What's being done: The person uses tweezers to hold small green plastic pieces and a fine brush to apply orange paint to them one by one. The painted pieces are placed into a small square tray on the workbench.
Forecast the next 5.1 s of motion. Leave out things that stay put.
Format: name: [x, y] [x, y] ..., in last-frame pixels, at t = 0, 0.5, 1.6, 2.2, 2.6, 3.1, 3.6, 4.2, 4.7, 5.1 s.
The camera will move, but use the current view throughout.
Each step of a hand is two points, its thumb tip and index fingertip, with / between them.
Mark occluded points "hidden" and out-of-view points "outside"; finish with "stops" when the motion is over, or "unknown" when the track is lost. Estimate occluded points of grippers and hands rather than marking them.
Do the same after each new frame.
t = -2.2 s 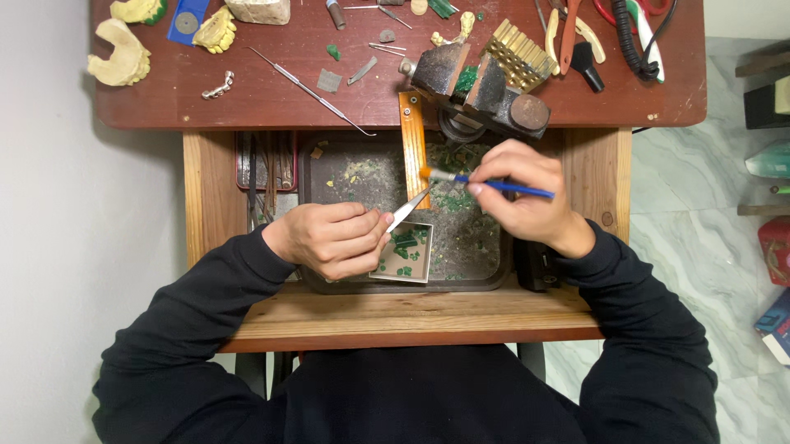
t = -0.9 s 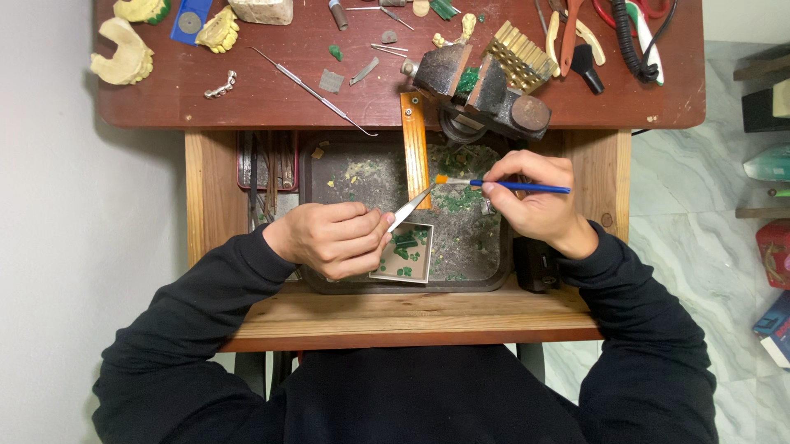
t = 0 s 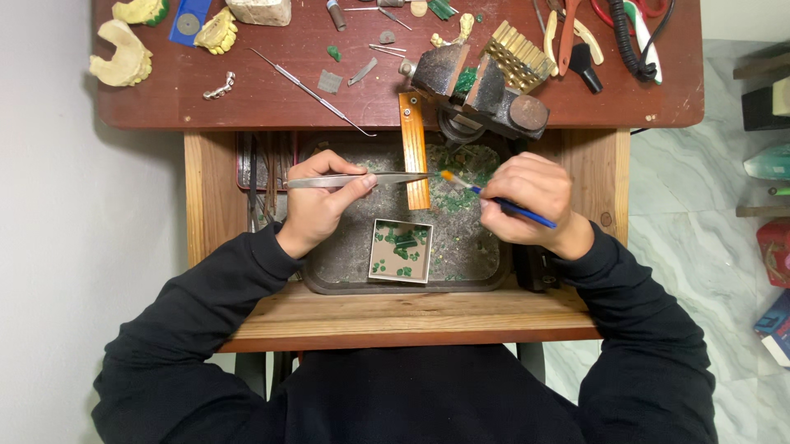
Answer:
metal tweezers: [355, 180] [351, 186] [373, 215] [371, 213] [382, 186] [392, 178] [391, 182] [393, 185] stops
blue-handled brush: [497, 200] [510, 195] [457, 218] [452, 218] [485, 178] [488, 175] stops
left hand: [374, 177]/[364, 169] [374, 183]/[363, 176] [382, 227]/[384, 215] [383, 227]/[383, 217] [396, 194]/[395, 182] [407, 184]/[401, 176] [405, 188]/[401, 180] [406, 195]/[402, 187] stops
right hand: [478, 190]/[484, 200] [489, 183]/[495, 193] [446, 223]/[440, 225] [444, 224]/[442, 225] [470, 185]/[474, 181] [474, 179]/[479, 177] stops

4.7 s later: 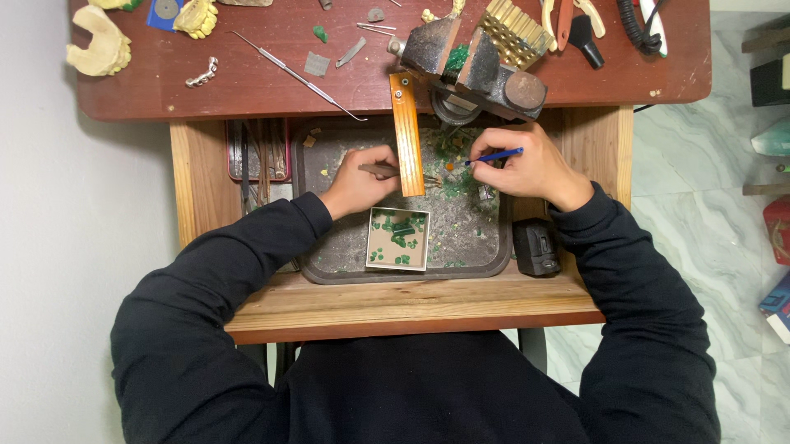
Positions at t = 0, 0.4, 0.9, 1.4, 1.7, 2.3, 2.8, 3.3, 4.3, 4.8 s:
metal tweezers: [390, 173] [392, 174] [390, 167] [398, 193] [405, 200] [397, 188] [337, 172] [297, 159] [457, 189] [450, 192]
blue-handled brush: [486, 158] [486, 158] [486, 158] [486, 157] [486, 157] [486, 157] [487, 156] [491, 153] [504, 136] [505, 135]
small orange chip: hidden [440, 182] [440, 182] [440, 182] [440, 182] [441, 182] [384, 171] [326, 159] stops
left hand: [402, 180]/[395, 172] [405, 183]/[399, 174] [401, 173]/[396, 167] [411, 199]/[405, 192] [417, 203]/[410, 199] [409, 191]/[400, 192] [348, 173]/[341, 176] [310, 158]/[301, 155] [451, 201]/[451, 200] [457, 194]/[453, 190]
right hand: [471, 163]/[476, 162] [472, 163]/[476, 162] [472, 162]/[477, 161] [473, 161]/[477, 161] [473, 162]/[477, 162] [473, 162]/[476, 161] [474, 161]/[478, 159] [479, 159]/[481, 156] [500, 138]/[494, 131] [499, 140]/[494, 133]

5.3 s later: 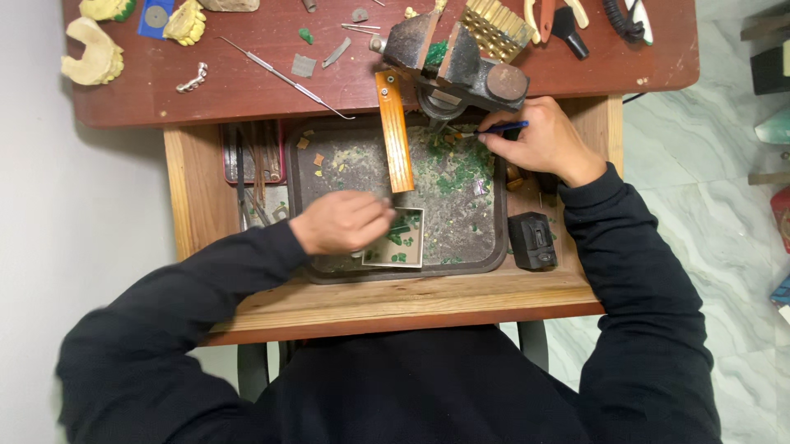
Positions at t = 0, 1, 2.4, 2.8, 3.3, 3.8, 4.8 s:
metal tweezers: [380, 216] [414, 169] [303, 166] [340, 200] [468, 190] stops
left hand: [392, 221]/[389, 218] [397, 178]/[390, 180] [306, 169]/[300, 171] [350, 203]/[346, 197] [472, 195]/[471, 197] stops

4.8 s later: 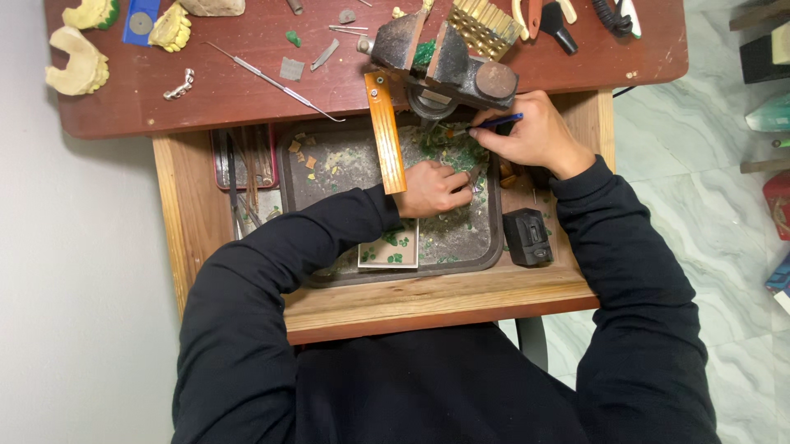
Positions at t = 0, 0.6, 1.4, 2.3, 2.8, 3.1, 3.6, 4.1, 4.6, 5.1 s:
metal tweezers: [463, 186] [461, 204] [283, 179] [295, 174] [296, 172] [296, 172] [323, 136] [328, 130] stops
blue-handled brush: [488, 123] [487, 123] [476, 130] [473, 130] [472, 130] [473, 128] [499, 155] [470, 160] [465, 168] [461, 173]
left hand: [467, 192]/[466, 191] [470, 208]/[467, 205] [296, 170]/[291, 170] [301, 183]/[303, 170] [308, 183]/[307, 174] [308, 181]/[308, 173] [347, 134]/[337, 129] [348, 125]/[338, 118] stops
right hand: [477, 126]/[473, 123] [476, 127]/[474, 123] [471, 133]/[466, 128] [471, 137]/[467, 131] [472, 139]/[468, 134] [473, 138]/[469, 131] [475, 152]/[482, 156] [450, 158]/[455, 162] [446, 165]/[451, 168] [443, 171]/[447, 175]

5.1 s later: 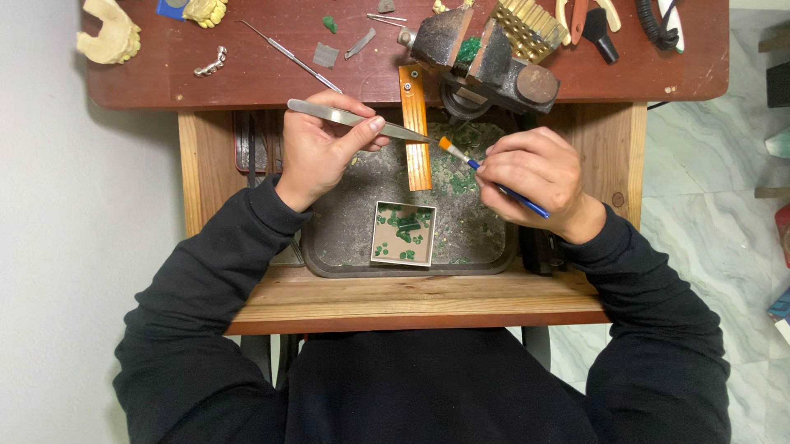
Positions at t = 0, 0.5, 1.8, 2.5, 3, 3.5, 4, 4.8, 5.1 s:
metal tweezers: [360, 122] [360, 122] [362, 142] [390, 211] [387, 228] [378, 240] [299, 154] [320, 161] [376, 178]
blue-handled brush: [494, 178] [494, 179] [509, 166] [505, 164] [517, 160] [511, 157] [507, 154] [449, 206] [483, 166]
left hand: [381, 120]/[371, 112] [381, 119]/[371, 112] [390, 142]/[382, 133] [384, 233]/[389, 226] [385, 252]/[393, 242] [372, 247]/[371, 243] [316, 155]/[307, 144] [336, 168]/[333, 155] [390, 180]/[392, 176]
right hand: [475, 174]/[479, 178] [478, 180]/[481, 179] [493, 155]/[493, 162] [487, 160]/[492, 162] [496, 152]/[503, 154] [492, 150]/[499, 154] [488, 149]/[494, 150] [440, 210]/[433, 209] [473, 170]/[466, 169]

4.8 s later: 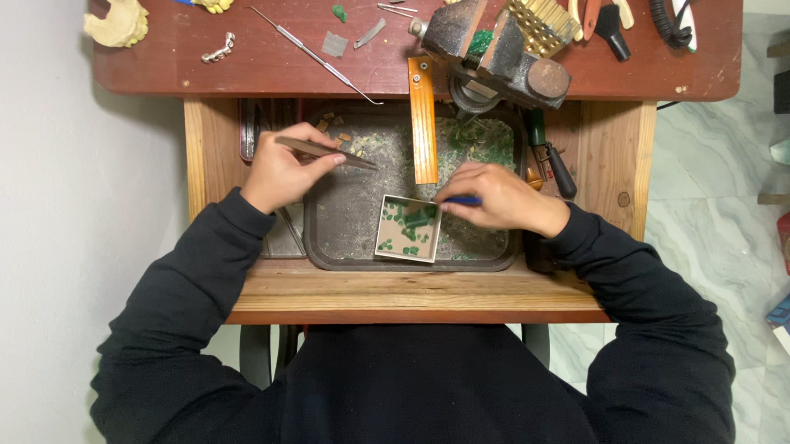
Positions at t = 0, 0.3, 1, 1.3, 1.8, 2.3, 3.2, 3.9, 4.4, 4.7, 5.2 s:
metal tweezers: [326, 153] [381, 171] [410, 190] [413, 190] [424, 204] [353, 130] [349, 121] [351, 140] [345, 131] [343, 136] [342, 136]
blue-handled brush: [453, 201] [489, 162] [498, 144] [496, 147] [500, 143] [510, 145] [508, 151] [501, 151] [501, 153] [503, 154] [497, 154]
left hand: [342, 160]/[338, 147] [395, 174]/[397, 170] [404, 197]/[402, 191] [412, 202]/[405, 198] [427, 218]/[428, 217] [377, 131]/[363, 122] [365, 117]/[352, 108] [365, 137]/[351, 127] [360, 127]/[350, 121] [360, 132]/[348, 127] [356, 133]/[346, 124]
right hand: [444, 206]/[437, 204] [479, 166]/[472, 165] [494, 155]/[488, 149] [492, 156]/[486, 151] [495, 154]/[489, 148] [496, 144]/[491, 146] [494, 147]/[494, 147] [489, 146]/[490, 147] [488, 149]/[490, 149] [496, 148]/[492, 149] [483, 151]/[485, 153]

